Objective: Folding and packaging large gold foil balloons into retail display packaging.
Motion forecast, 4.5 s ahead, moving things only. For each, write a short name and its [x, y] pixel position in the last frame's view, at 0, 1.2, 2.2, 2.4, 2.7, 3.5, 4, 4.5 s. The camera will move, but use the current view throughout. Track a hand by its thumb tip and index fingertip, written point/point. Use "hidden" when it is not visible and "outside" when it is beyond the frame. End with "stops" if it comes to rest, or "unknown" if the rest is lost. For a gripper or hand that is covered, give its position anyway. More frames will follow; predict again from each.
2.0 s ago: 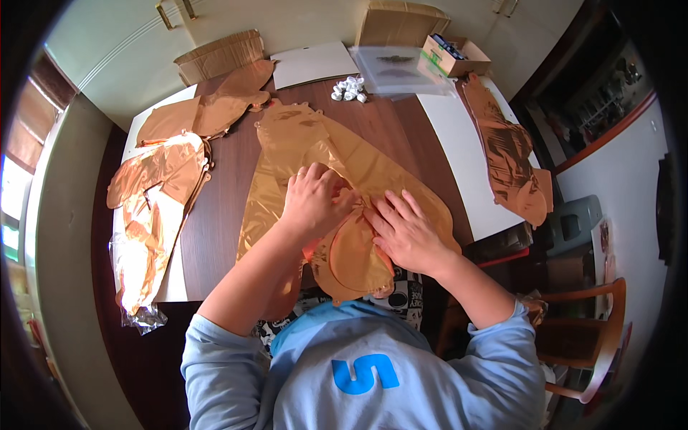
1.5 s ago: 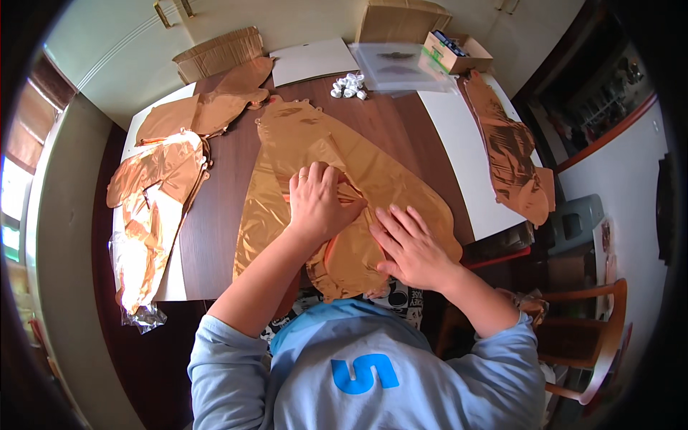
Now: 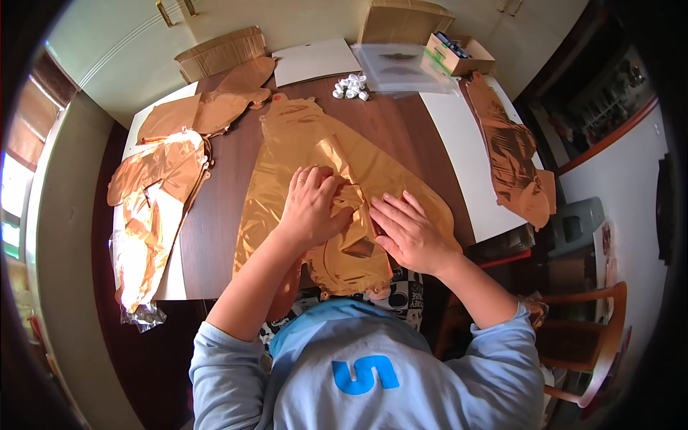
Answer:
gold foil letter A balloon: [346, 199] [347, 197] [343, 197] [331, 200] [318, 201] stops
left hand: [345, 209]/[340, 180] [358, 198]/[337, 175] [356, 202]/[336, 176] [341, 198]/[322, 173] [283, 235]/[267, 204] [297, 240]/[292, 198] [293, 239]/[288, 198] [291, 230]/[282, 188]
right hand: [378, 239]/[372, 210] [373, 241]/[364, 208] [374, 240]/[365, 190] [353, 227]/[346, 180] [359, 224]/[351, 179] [354, 228]/[347, 180] stops

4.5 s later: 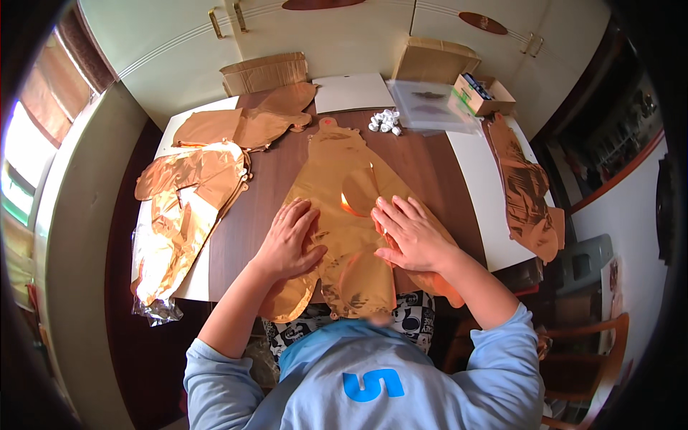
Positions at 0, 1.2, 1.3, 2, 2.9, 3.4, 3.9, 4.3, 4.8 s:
gold foil letter A balloon: [346, 221] [361, 224] [363, 224] [352, 219] [343, 223] [344, 223] [341, 224] stops
left hand: [320, 248]/[316, 209] [370, 254]/[367, 203] [369, 254]/[366, 204] [361, 248]/[361, 204] [338, 232]/[334, 200] [344, 243]/[339, 205] [365, 226]/[373, 201] [364, 197]/[373, 176] [364, 203]/[370, 173]
right hand: [378, 253]/[376, 210] [384, 246]/[386, 204] [388, 243]/[392, 201] [366, 280]/[366, 272] [370, 226]/[375, 190] [371, 247]/[375, 206] [369, 260]/[375, 218] [366, 259]/[370, 217] [363, 260]/[368, 218]

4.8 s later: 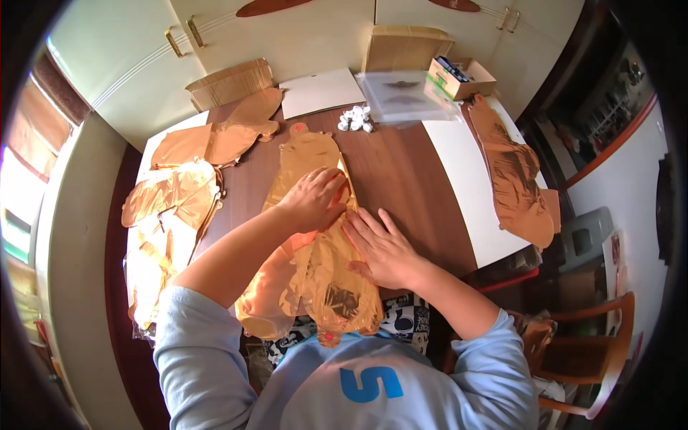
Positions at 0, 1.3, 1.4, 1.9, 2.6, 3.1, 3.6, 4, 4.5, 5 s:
gold foil letter A balloon: [316, 234] [322, 231] [322, 231] [327, 228] [311, 241] [324, 228] stops
left hand: [342, 206]/[346, 175] [360, 198]/[347, 167] [361, 198]/[346, 164] [345, 152]/[332, 134] [255, 322]/[259, 318] [345, 317]/[344, 297] [316, 263]/[306, 222] [305, 237]/[291, 200] [311, 246]/[300, 202] [314, 252]/[299, 205]
right hand: [347, 266]/[348, 222] [360, 292]/[355, 247] [359, 291]/[355, 247] [359, 295]/[353, 251] [360, 243]/[351, 211] [363, 240]/[353, 212] [364, 238]/[350, 215] [363, 239]/[349, 216] [360, 240]/[349, 215] [324, 304]/[308, 274]

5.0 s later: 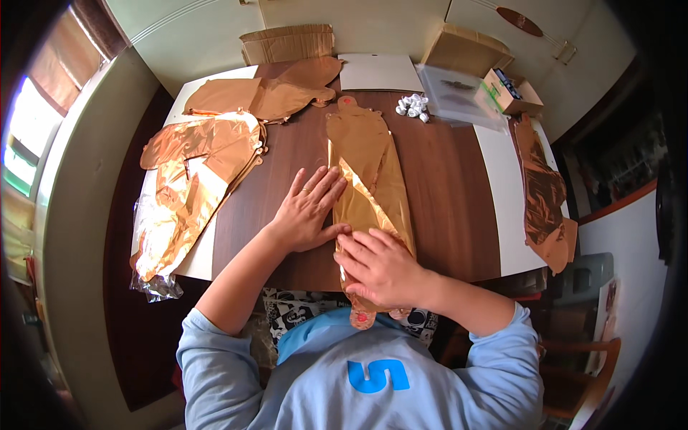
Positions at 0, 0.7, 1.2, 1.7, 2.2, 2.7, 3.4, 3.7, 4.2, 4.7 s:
gold foil letter A balloon: [369, 202] [373, 200] [371, 200] [368, 201] [371, 200] [371, 196] [372, 199] [376, 202] [382, 223] [380, 216]
FALL printed packaging card: [378, 72] [378, 72] [378, 72] [378, 72] [378, 72] [376, 74] [377, 71] [391, 69] [393, 157] [379, 202]
left hand: [348, 228]/[342, 178] [349, 219]/[346, 173] [340, 179]/[335, 139] [346, 192]/[334, 150] [365, 221]/[355, 177] [368, 226]/[358, 182] [367, 225]/[358, 180] [370, 225]/[361, 182] [357, 208]/[355, 168] [355, 252]/[360, 216]
right hand: [351, 283]/[343, 249] [344, 288]/[339, 253] [342, 291]/[337, 253] [339, 294]/[335, 255] [380, 125]/[383, 121] [388, 97]/[390, 95] [395, 82]/[397, 84] [398, 73]/[402, 75] [433, 184]/[426, 176] [445, 273]/[439, 234]

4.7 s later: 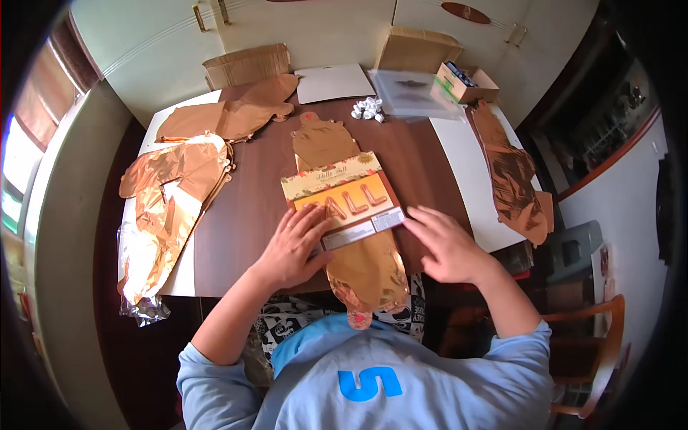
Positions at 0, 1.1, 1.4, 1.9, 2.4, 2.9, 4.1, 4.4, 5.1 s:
gold foil letter A balloon: [347, 215] [353, 243] [349, 227] [352, 221] [356, 218] [355, 211] [361, 216] stops
FALL printed packaging card: [343, 201] [349, 227] [344, 214] [354, 227] [354, 227] [354, 227] [387, 154] [405, 168] [405, 176]
left hand: [328, 253]/[328, 218] [323, 266]/[336, 243] [319, 265]/[330, 250] [333, 266]/[318, 211] [335, 267]/[336, 226] [355, 294]/[359, 245] [350, 290]/[364, 256] [350, 294]/[360, 248] [343, 287]/[334, 240]
right hand: [421, 261]/[407, 223] [394, 281]/[390, 274] [389, 240]/[394, 233] [358, 295]/[353, 265] [350, 302]/[357, 254] [359, 261]/[361, 223] [430, 158]/[430, 162] [448, 164]/[448, 170] [396, 263]/[398, 259]

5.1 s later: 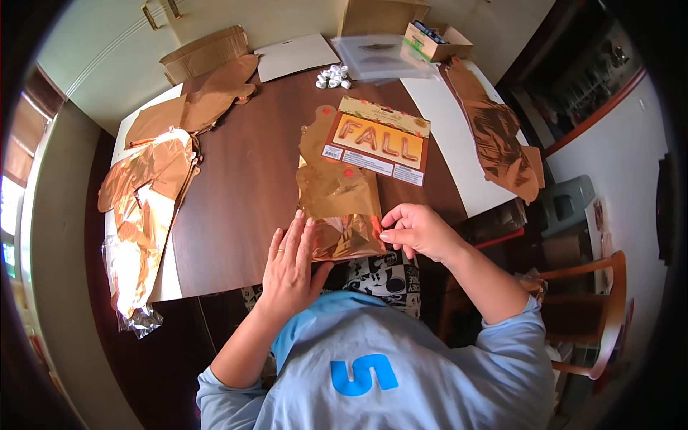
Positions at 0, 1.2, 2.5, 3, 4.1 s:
gold foil letter A balloon: [337, 191] [309, 206] [331, 223] [335, 247] [341, 256]
FALL printed packaging card: [378, 141] [378, 141] [403, 183] [326, 202] [327, 209]
left hand: [328, 266]/[311, 219] [307, 277]/[251, 245] [318, 277]/[327, 261] [316, 278]/[322, 266] [301, 272]/[306, 257]
right hand: [380, 235]/[383, 230] [376, 251]/[370, 247] [440, 235]/[433, 208] [383, 235]/[367, 222] [375, 248]/[372, 240]

